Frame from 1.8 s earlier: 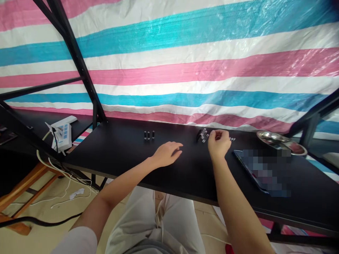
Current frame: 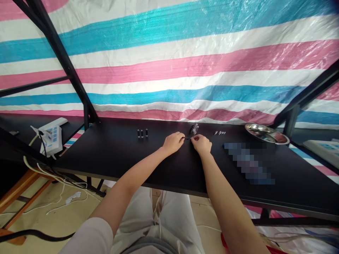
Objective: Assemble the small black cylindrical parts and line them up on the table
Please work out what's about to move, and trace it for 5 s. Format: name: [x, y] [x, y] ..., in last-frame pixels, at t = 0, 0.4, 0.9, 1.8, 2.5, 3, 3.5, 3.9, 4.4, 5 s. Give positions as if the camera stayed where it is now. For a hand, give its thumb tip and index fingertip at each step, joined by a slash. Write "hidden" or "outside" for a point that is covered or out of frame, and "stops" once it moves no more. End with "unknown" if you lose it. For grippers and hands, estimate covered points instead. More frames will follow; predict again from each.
small black cylindrical cap: [186, 138] [169, 135] [165, 139] [167, 143] [161, 135] [152, 131] stops
small clear vial: [192, 139] [175, 136] [173, 139] [170, 143] [160, 138] [152, 135] stops
left hand: [183, 139]/[185, 138] [167, 137]/[169, 136] [164, 140]/[166, 138] [167, 146]/[168, 144] [142, 127]/[147, 130] [135, 125]/[140, 129] [147, 129]/[151, 133] [163, 141]/[161, 148] [164, 142]/[162, 149] [187, 139]/[189, 129]
right hand: [192, 138]/[192, 140] [177, 140]/[177, 141] [175, 141]/[175, 142] [170, 144]/[171, 145] [160, 139]/[161, 140] [152, 136]/[153, 137] [160, 137]/[160, 135] [197, 131]/[199, 129] [192, 134]/[195, 134] [194, 133]/[195, 134]

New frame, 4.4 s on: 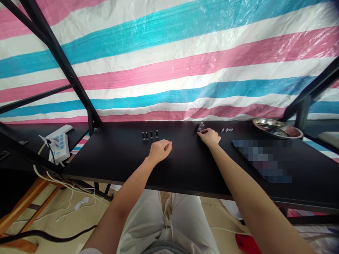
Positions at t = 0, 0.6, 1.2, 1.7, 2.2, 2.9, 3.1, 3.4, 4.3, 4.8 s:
small black cylindrical cap: hidden hidden [199, 126] [183, 127] [171, 143] [161, 138] [162, 138] [163, 139] [163, 133] [163, 133]
small clear vial: [200, 131] [201, 131] [204, 133] [191, 130] [174, 143] [163, 138] stops
left hand: [171, 143]/[169, 150] [194, 139]/[195, 129] [196, 131]/[198, 128] [185, 127]/[184, 127] [171, 143]/[171, 142] [162, 138]/[161, 138] [162, 139]/[162, 138] [163, 140]/[162, 139] [157, 136]/[159, 136] [162, 140]/[163, 141]
right hand: [198, 133]/[201, 132] [200, 132]/[201, 132] [202, 134]/[203, 135] [191, 134]/[192, 135] [175, 143]/[176, 143] [163, 139]/[164, 140] [164, 139]/[165, 139] [164, 140]/[165, 139] [163, 138]/[164, 137] [178, 140]/[178, 139]

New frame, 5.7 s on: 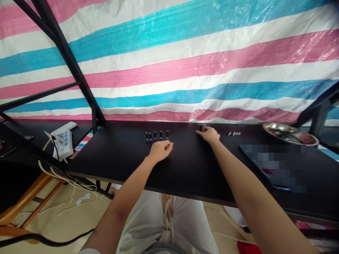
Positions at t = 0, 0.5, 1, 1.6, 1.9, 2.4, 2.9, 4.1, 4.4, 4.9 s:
small black cylindrical cap: [201, 128] [184, 140] [175, 146] [174, 143] [174, 142] [176, 145] [176, 134] [173, 133] stops
small clear vial: [204, 128] [187, 140] [178, 145] [180, 141] [179, 141] [178, 145] [176, 138] [173, 138] stops
left hand: [172, 144]/[170, 150] [175, 148]/[177, 140] [172, 145]/[176, 143] [171, 142]/[172, 140] [171, 142]/[171, 140] [176, 147]/[175, 144] [172, 144]/[171, 147] [175, 151]/[176, 144] [175, 151]/[176, 145] [173, 146]/[174, 150]
right hand: [197, 132]/[202, 132] [184, 144]/[186, 145] [176, 146]/[175, 147] [181, 143]/[177, 141] [181, 143]/[177, 141] [178, 146]/[176, 142] [175, 137]/[178, 138] [180, 146]/[179, 139] [180, 147]/[179, 139] [178, 144]/[177, 141]

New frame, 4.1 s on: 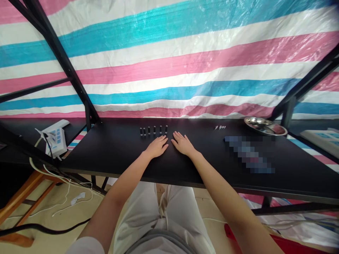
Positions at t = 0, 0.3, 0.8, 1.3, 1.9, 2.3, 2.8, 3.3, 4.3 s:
small black cylindrical cap: [166, 128] [166, 128] [166, 128] [167, 128] [166, 134] [166, 134] [163, 134] [163, 135] [182, 125]
small clear vial: [166, 133] [166, 133] [166, 133] [167, 132] [169, 133] [169, 133] [171, 133] [168, 135] [185, 125]
left hand: [168, 145]/[168, 139] [168, 145]/[169, 139] [166, 140]/[167, 143] [165, 139]/[164, 144] [166, 138]/[165, 129] [164, 136]/[164, 133] [163, 135]/[163, 133] [163, 137]/[164, 135] [164, 139]/[166, 137]
right hand: [172, 140]/[172, 134] [172, 141]/[172, 134] [171, 138]/[170, 136] [165, 133]/[167, 132] [170, 135]/[169, 135] [170, 134]/[168, 135] [173, 134]/[172, 135] [169, 137]/[167, 136] [180, 129]/[183, 131]

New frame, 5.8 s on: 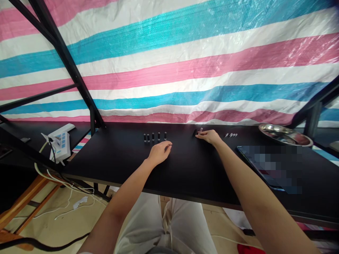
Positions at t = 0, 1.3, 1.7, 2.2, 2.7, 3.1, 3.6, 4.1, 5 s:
small black cylindrical cap: [165, 135] [167, 134] [168, 139] [169, 140] [167, 142] [167, 142] [165, 142] stops
small clear vial: [165, 139] [167, 138] [171, 139] [174, 140] [176, 140] [176, 140] [175, 140] [174, 141] [172, 143]
left hand: [170, 147]/[173, 145] [164, 141]/[165, 143] [168, 142]/[167, 137] [166, 142]/[168, 139] [168, 143]/[169, 140] [169, 142]/[168, 141] [166, 140]/[165, 148] [164, 137]/[164, 150] [169, 140]/[168, 138]
right hand: [195, 136]/[198, 134] [166, 137]/[167, 138] [173, 140]/[171, 139] [178, 137]/[174, 134] [175, 136]/[174, 136] [175, 136]/[175, 135] [174, 136]/[174, 135] [175, 136]/[174, 135] [174, 141]/[170, 143]

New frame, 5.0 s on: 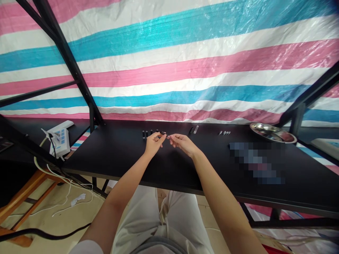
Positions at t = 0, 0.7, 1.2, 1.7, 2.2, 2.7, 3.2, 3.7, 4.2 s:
small black cylindrical cap: [157, 131] [157, 131] [157, 131] [157, 131] [157, 131] [157, 131] [157, 130] [170, 136] [172, 137]
small clear vial: hidden hidden [157, 136] [157, 136] [157, 136] [157, 136] [167, 136] [177, 136] [179, 135]
small black cylindrical cap: [162, 135] [166, 138] [170, 142] [188, 133] [192, 133] hidden hidden hidden hidden
small clear vial: [169, 138] [195, 135] [197, 132] [196, 133] [197, 134] hidden hidden hidden hidden
left hand: [166, 135]/[165, 134] [170, 140]/[168, 139] [175, 145]/[173, 143] [190, 136]/[188, 136] [193, 134]/[191, 134] [178, 140]/[179, 136] [159, 136]/[160, 129] [171, 138]/[169, 136] [173, 136]/[171, 137]
right hand: [171, 137]/[168, 139] [194, 137]/[194, 137] [195, 134]/[195, 134] [195, 136]/[197, 135] [196, 137]/[199, 139] [193, 135]/[193, 140] [181, 137]/[185, 144] [179, 134]/[178, 139] [180, 132]/[181, 141]

